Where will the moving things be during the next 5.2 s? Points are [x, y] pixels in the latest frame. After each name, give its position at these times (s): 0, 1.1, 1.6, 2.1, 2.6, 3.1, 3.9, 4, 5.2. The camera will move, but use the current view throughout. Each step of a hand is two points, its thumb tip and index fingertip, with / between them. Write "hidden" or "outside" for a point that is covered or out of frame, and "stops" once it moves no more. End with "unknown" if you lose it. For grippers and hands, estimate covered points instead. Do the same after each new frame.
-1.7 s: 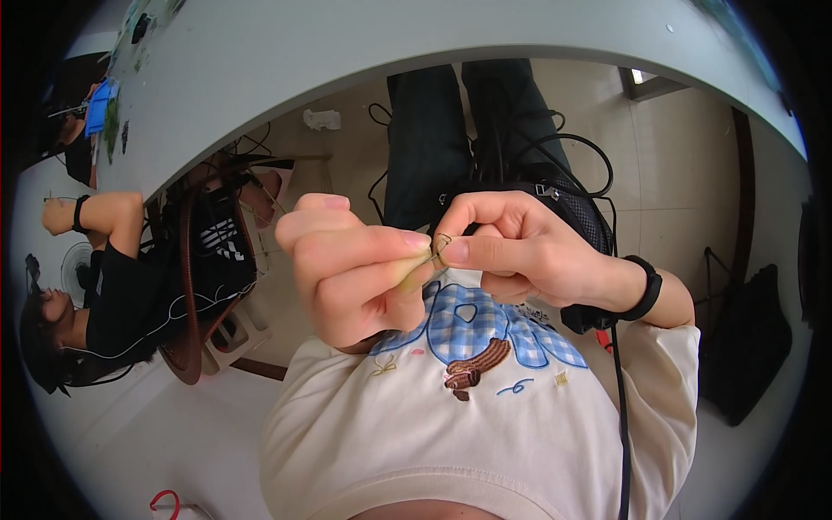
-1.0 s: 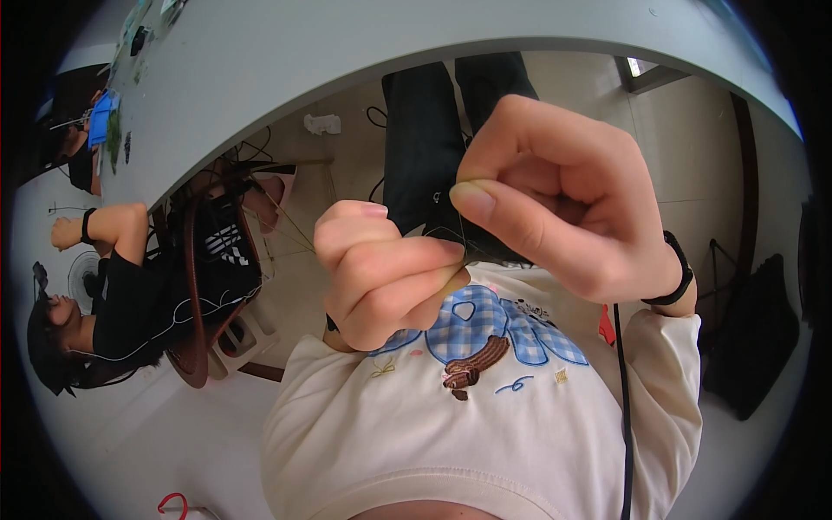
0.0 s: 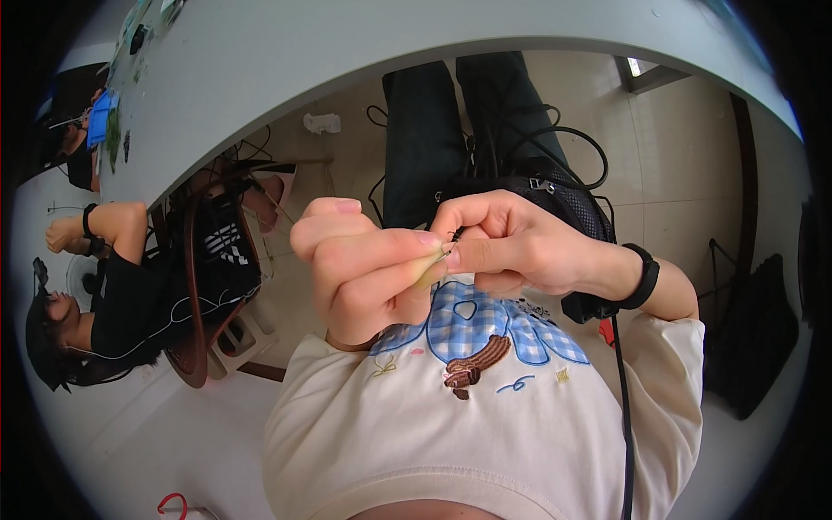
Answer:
small metal fishing hook: [446, 250] [453, 281] [445, 270] [445, 241] [466, 277] [462, 287] [436, 226] [437, 226] [463, 278]
thin green fishing line: [443, 253] [413, 252] [436, 268] [450, 283] [427, 243] [415, 262] [444, 265] [446, 266] [427, 249]
left hand: [440, 263]/[416, 257] [468, 278]/[436, 292] [449, 260]/[420, 275] [448, 234]/[422, 255] [479, 272]/[446, 285] [472, 288]/[442, 297] [430, 224]/[420, 237] [433, 224]/[422, 236] [471, 273]/[449, 286]
right hand: [447, 259]/[444, 268] [441, 250]/[452, 248] [441, 265]/[432, 272] [479, 319]/[472, 322] [461, 233]/[469, 237] [438, 251]/[457, 261] [472, 288]/[468, 301] [472, 296]/[470, 308] [453, 249]/[455, 261]

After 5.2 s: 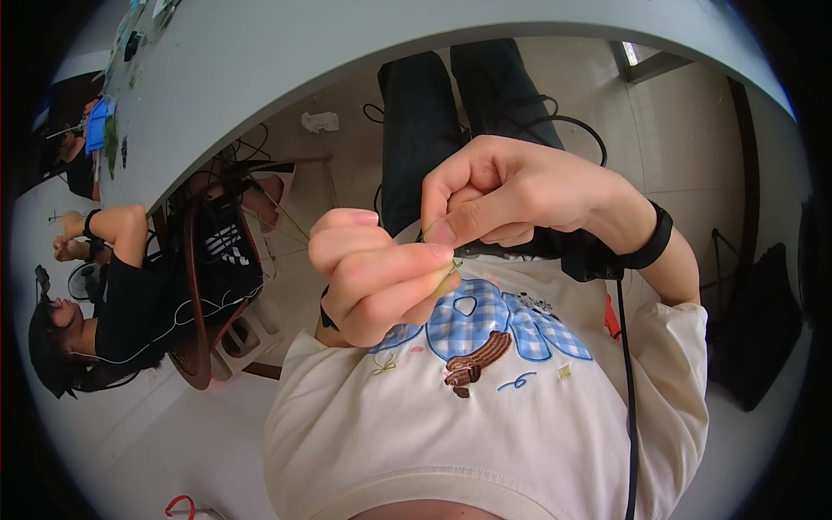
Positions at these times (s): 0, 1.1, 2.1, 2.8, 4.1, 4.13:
small metal fishing hook: [458, 265] [442, 243] [439, 256] [406, 238] [392, 222] [393, 222]
thin green fishing line: [421, 237] [448, 272] [417, 234] [415, 238] [411, 227] [411, 227]
left hand: [466, 261]/[443, 274] [450, 235]/[427, 248] [444, 248]/[422, 264] [402, 227]/[390, 249] [373, 218]/[364, 215] [375, 219]/[366, 215]
right hand: [447, 236]/[450, 249] [477, 295]/[473, 311] [426, 219]/[433, 229] [444, 241]/[436, 229] [441, 235]/[445, 236] [440, 236]/[443, 239]

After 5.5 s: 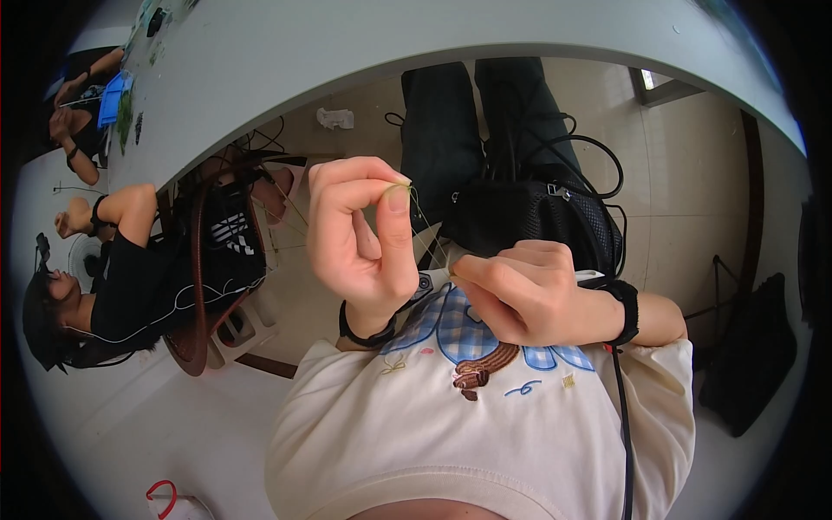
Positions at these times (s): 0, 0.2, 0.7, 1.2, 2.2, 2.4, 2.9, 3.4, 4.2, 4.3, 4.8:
small metal fishing hook: [412, 187] [419, 190] [436, 221] [431, 198] [460, 258] [465, 269] [477, 246] [473, 225] [407, 158] [387, 153] [374, 152]
thin green fishing line: [430, 227] [440, 216] [436, 230] [432, 242] [464, 256] [467, 265] [473, 257] [471, 237] [427, 205] [418, 203] [388, 182]
left hand: [399, 190]/[394, 192] [393, 191]/[390, 193] [419, 218]/[414, 221] [408, 196]/[401, 196] [466, 257]/[437, 269] [480, 271]/[447, 275] [487, 256]/[455, 214] [456, 234]/[456, 219] [404, 164]/[401, 156] [381, 160]/[382, 151] [352, 157]/[356, 146]
right hand: [473, 277]/[464, 268] [480, 261]/[470, 249] [451, 243]/[448, 238] [471, 283]/[457, 288] [494, 269]/[476, 259] [487, 282]/[474, 270] [498, 266]/[495, 257] [489, 232]/[483, 233] [470, 287]/[470, 269] [475, 296]/[475, 278] [585, 223]/[568, 182]

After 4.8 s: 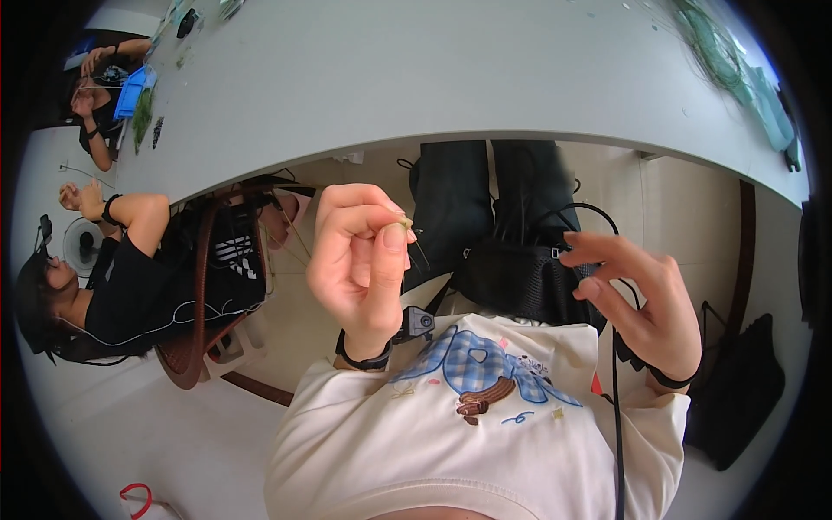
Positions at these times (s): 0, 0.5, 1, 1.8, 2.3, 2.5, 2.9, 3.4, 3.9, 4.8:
small metal fishing hook: [413, 227] [430, 241] [459, 231] [432, 224] [453, 216] [447, 212] [423, 204] [443, 222] [451, 274] [461, 289]
thin green fishing line: [424, 256] [437, 267] [478, 228] [552, 181] [573, 183] [578, 182] [582, 166] [599, 184] [619, 231] [621, 254]
left hand: [394, 230]/[397, 219] [412, 242]/[412, 237] [445, 232]/[442, 230] [423, 227]/[415, 228] [442, 220]/[436, 220] [429, 214]/[425, 218] [416, 208]/[415, 210] [434, 224]/[430, 223] [454, 276]/[426, 269] [445, 282]/[442, 278]
right hand: [582, 294]/[571, 258] [461, 260]/[457, 241] [519, 240]/[521, 228] [689, 152]/[693, 153] [714, 156]/[717, 157] [726, 151]/[727, 151] [748, 161]/[746, 156] [772, 170]/[769, 160] [785, 200]/[782, 210] [789, 212]/[786, 219]

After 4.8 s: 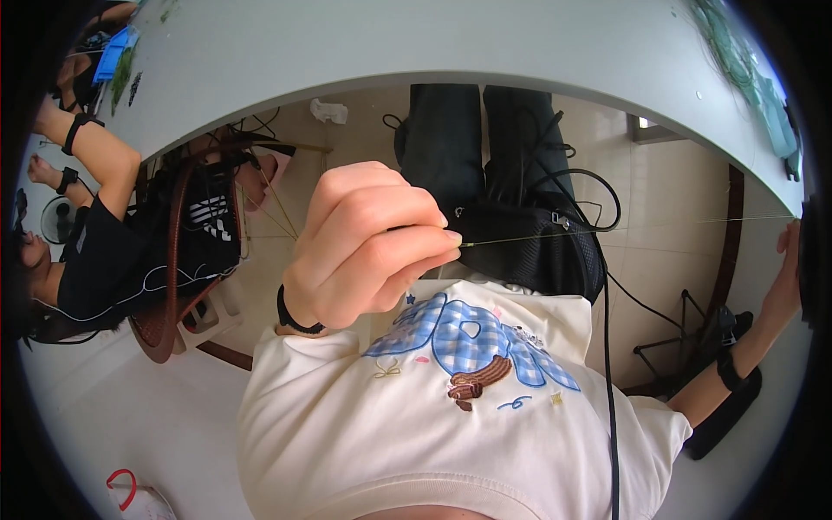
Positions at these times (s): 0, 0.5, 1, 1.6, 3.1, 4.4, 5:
small metal fishing hook: [467, 244] [459, 220] [452, 216] [442, 224] hidden hidden hidden
thin green fishing line: [630, 226] [629, 209] [625, 206] [624, 206] hidden hidden hidden
left hand: [446, 236]/[449, 228] [434, 219]/[434, 211] [426, 214]/[424, 212] [416, 221]/[414, 223] [449, 54]/[468, 52] [449, 51]/[448, 58] [457, 56]/[457, 62]
right hand: [789, 220]/[785, 225] [788, 227]/[786, 214] [784, 222]/[780, 210] [777, 218]/[777, 203] unknown

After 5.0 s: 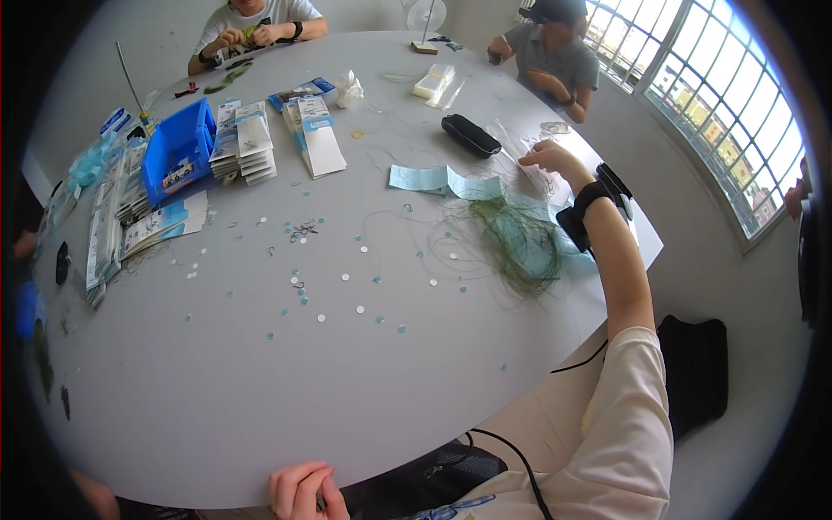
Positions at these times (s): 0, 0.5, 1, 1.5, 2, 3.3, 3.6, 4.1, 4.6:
left hand: [325, 476]/[326, 474] [324, 476]/[328, 472] [327, 475]/[327, 470] [326, 473]/[329, 470] [322, 466]/[325, 463] [376, 513]/[368, 503] [377, 510]/[368, 497] [442, 477]/[432, 473] [431, 482]/[426, 483]
right hand: [519, 164]/[528, 161] [552, 141]/[544, 144] [537, 150]/[533, 150] [535, 165]/[553, 156] [541, 148]/[536, 145] outside [523, 447]/[524, 438] [466, 482]/[464, 469] [466, 488]/[461, 477]

